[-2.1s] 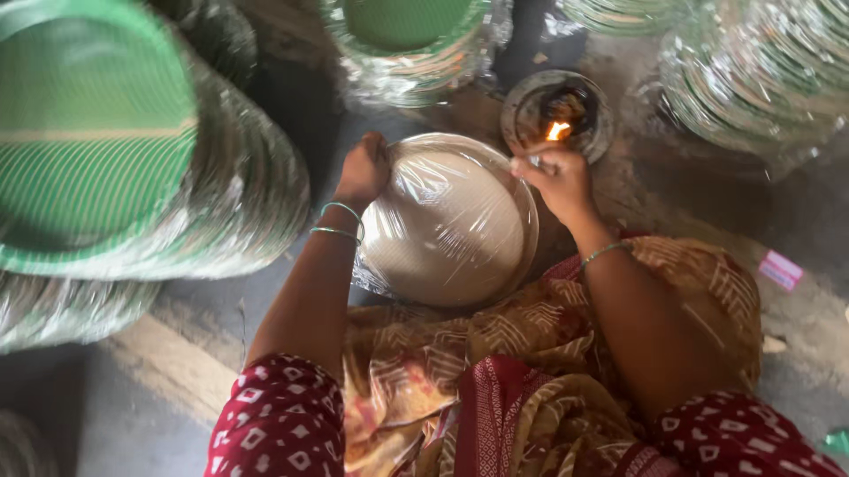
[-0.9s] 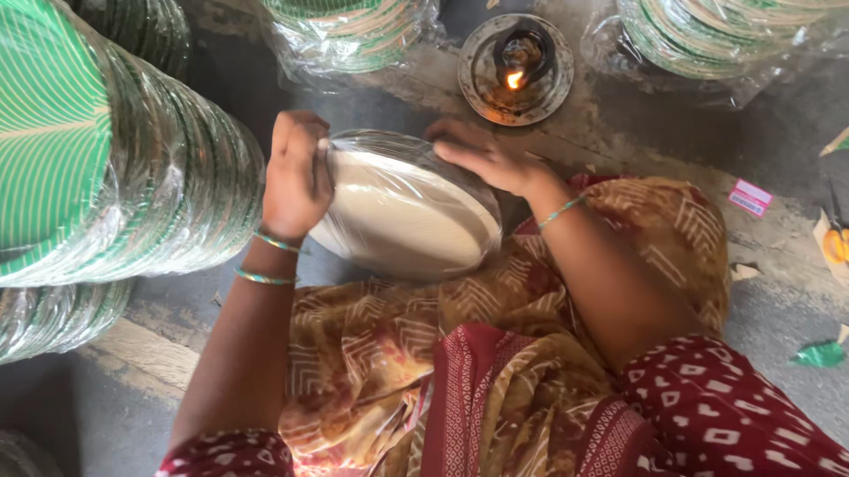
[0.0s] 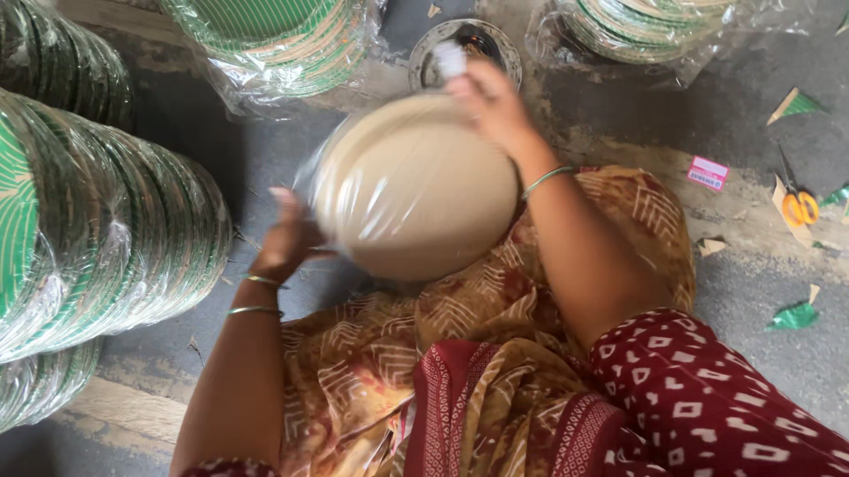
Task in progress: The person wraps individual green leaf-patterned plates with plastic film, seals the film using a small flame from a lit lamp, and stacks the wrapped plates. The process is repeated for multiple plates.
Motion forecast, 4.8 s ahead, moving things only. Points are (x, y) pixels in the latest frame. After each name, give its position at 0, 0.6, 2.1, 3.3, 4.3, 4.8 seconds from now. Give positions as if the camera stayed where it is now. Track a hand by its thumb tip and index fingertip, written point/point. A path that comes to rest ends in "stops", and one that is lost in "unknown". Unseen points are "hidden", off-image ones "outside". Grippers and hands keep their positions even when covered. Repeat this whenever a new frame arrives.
plastic-wrapped pack of green leaf-patterned plates: (414, 188) (412, 195) (354, 172) (399, 190) (348, 239) (406, 190)
left hand: (280, 186)/(326, 212) (356, 212)/(324, 200) (308, 258)/(304, 257) (301, 148)/(299, 152) (321, 167)/(309, 157) (303, 182)/(322, 188)
right hand: (446, 94)/(444, 77) (476, 106)/(474, 114) (481, 177)/(473, 172) (469, 101)/(472, 93) (368, 168)/(358, 153) (461, 89)/(457, 91)

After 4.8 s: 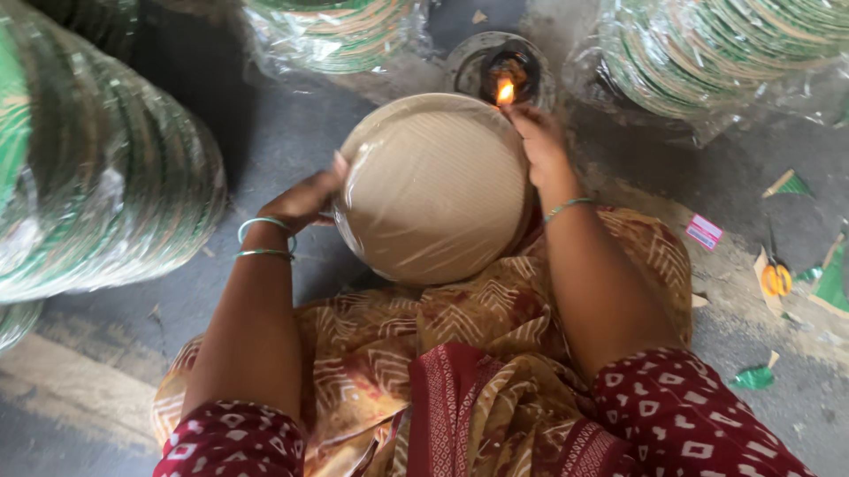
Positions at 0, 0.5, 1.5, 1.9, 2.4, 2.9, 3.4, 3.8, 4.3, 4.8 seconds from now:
plastic-wrapped pack of green leaf-patterned plates: (432, 188) (417, 166) outside outside stops
plastic-wrapped pack of green leaf-patterned plates: outside outside outside outside outside (331, 158) (320, 153) (333, 152) (323, 140) (324, 164)
left hand: (343, 157)/(348, 167) (358, 139)/(324, 141) (73, 209)/outside (285, 112)/(221, 27) outside outside (235, 280)/(237, 276) (288, 199)/(237, 202) (285, 210)/(300, 242) (284, 221)/(297, 229)
right hand: (504, 104)/(499, 105) (510, 114)/(508, 114) (138, 111)/(118, 19) (348, 111)/(340, 97) (461, 105)/(457, 94) (489, 90)/(464, 81) (462, 220)/(461, 213) (414, 174)/(461, 146) (433, 181)/(441, 201) (433, 181)/(435, 194)

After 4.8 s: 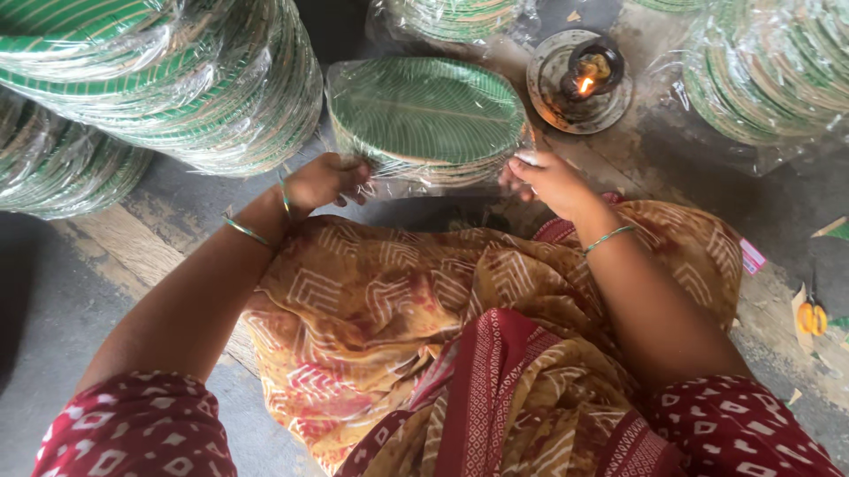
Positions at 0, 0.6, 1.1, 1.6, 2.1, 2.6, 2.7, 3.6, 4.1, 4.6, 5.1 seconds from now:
plastic-wrapped pack of green leaf-patterned plates: (424, 119) outside (454, 159) (507, 159) (482, 148) (508, 147) (508, 152) (519, 185) (499, 152) (460, 130) (416, 98)
left hand: (367, 166)/(374, 178) outside (388, 76)/(383, 70) (477, 58)/(469, 62) (421, 44)/(430, 39) (436, 71)/(441, 63) (441, 74)/(444, 68) (429, 108)/(405, 99) (459, 145)/(418, 117) (401, 103)/(375, 77) (405, 188)/(400, 126)
right hand: (510, 164)/(507, 177) (571, 76)/(565, 89) (537, 107)/(539, 108) (588, 120)/(601, 123) (554, 139)/(567, 108) (619, 33)/(592, 27) (528, 29)/(507, 16) (581, 100)/(581, 102) (582, 123)/(576, 123) (559, 131)/(559, 119) (504, 147)/(505, 121)

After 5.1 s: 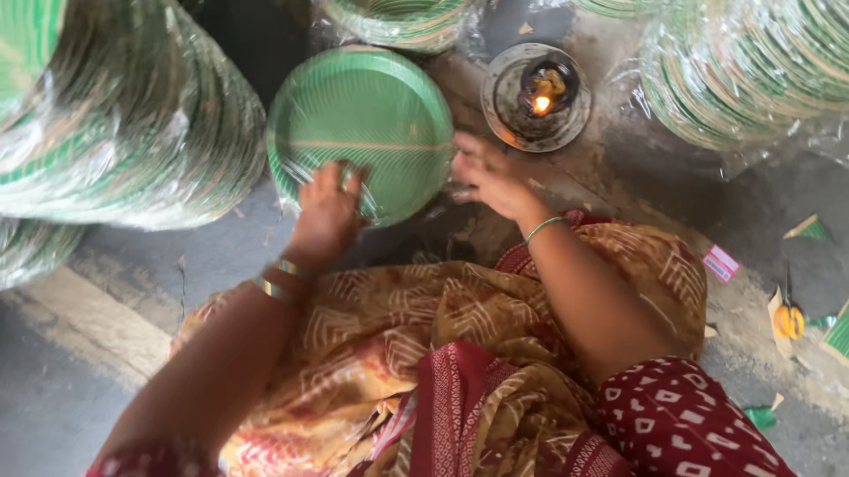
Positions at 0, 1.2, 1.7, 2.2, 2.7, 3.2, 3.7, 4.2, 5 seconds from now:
plastic-wrapped pack of green leaf-patterned plates: (361, 135) (515, 211) (421, 184) (477, 186) (439, 191) (424, 237) (460, 190) (453, 177) (382, 143)
left hand: (368, 220)/(353, 160) (213, 76)/(202, 65) (340, 100)/(325, 99) (404, 112)/(397, 116) (354, 93)/(359, 101) (441, 160)/(435, 147) (371, 133)/(372, 152) (401, 163)/(374, 165) (308, 194)/(198, 132)
right hand: (465, 167)/(466, 139) (550, 74)/(548, 91) (515, 114)/(514, 113) (559, 131)/(573, 130) (521, 162)/(528, 135) (459, 172)/(452, 160) (527, 111)/(524, 110) (542, 126)/(538, 129) (497, 170)/(525, 101)

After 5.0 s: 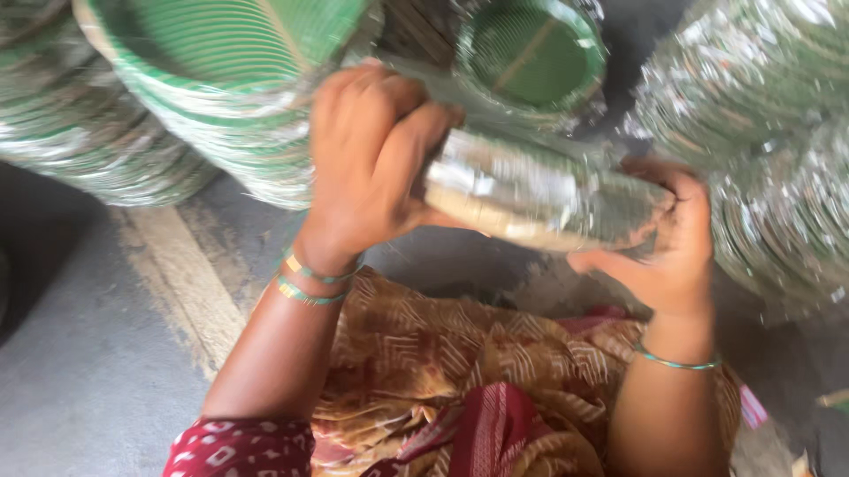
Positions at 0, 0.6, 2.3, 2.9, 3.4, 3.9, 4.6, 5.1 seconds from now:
plastic-wrapped pack of green leaf-patterned plates: (531, 179) outside outside stops
plastic-wrapped pack of green leaf-patterned plates: (531, 56) (531, 56) (531, 56) (544, 27) (556, 16) (486, 203) (480, 168) (476, 162)
left hand: (465, 197)/(425, 121) (275, 145)/(239, 106) unknown
right hand: (600, 237)/(648, 187) (477, 23)/outside (556, 139)/(693, 86) (645, 213)/(670, 199) (596, 217)/(611, 195) (645, 219)/(635, 216) (531, 206)/(588, 199) (540, 231)/(535, 252)

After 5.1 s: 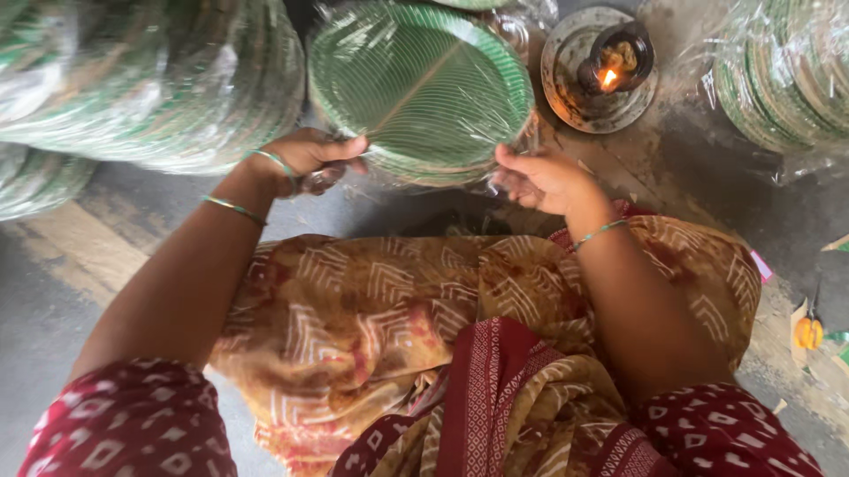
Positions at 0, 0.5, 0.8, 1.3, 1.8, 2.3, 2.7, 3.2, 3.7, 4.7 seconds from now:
plastic-wrapped pack of green leaf-patterned plates: (419, 90) (398, 129) (612, 274) (463, 176) (491, 157) (481, 144) (463, 178) (456, 197) (495, 156) (456, 123)
left hand: (362, 141)/(363, 175) (306, 174)/(302, 164) (293, 71)/(279, 48) (396, 74)/(390, 68) (460, 49)/(456, 48) (435, 26)/(439, 26) (401, 70)/(405, 67) (394, 56)/(400, 68) (432, 137)/(413, 129) (401, 172)/(364, 79)
right hand: (504, 155)/(502, 178) (563, 147)/(559, 131) (587, 96)/(577, 105) (556, 106)/(555, 105) (579, 115)/(592, 116) (561, 117)/(573, 105) (501, 129)/(489, 125) (445, 110)/(452, 100) (586, 111)/(583, 110) (556, 136)/(556, 100)

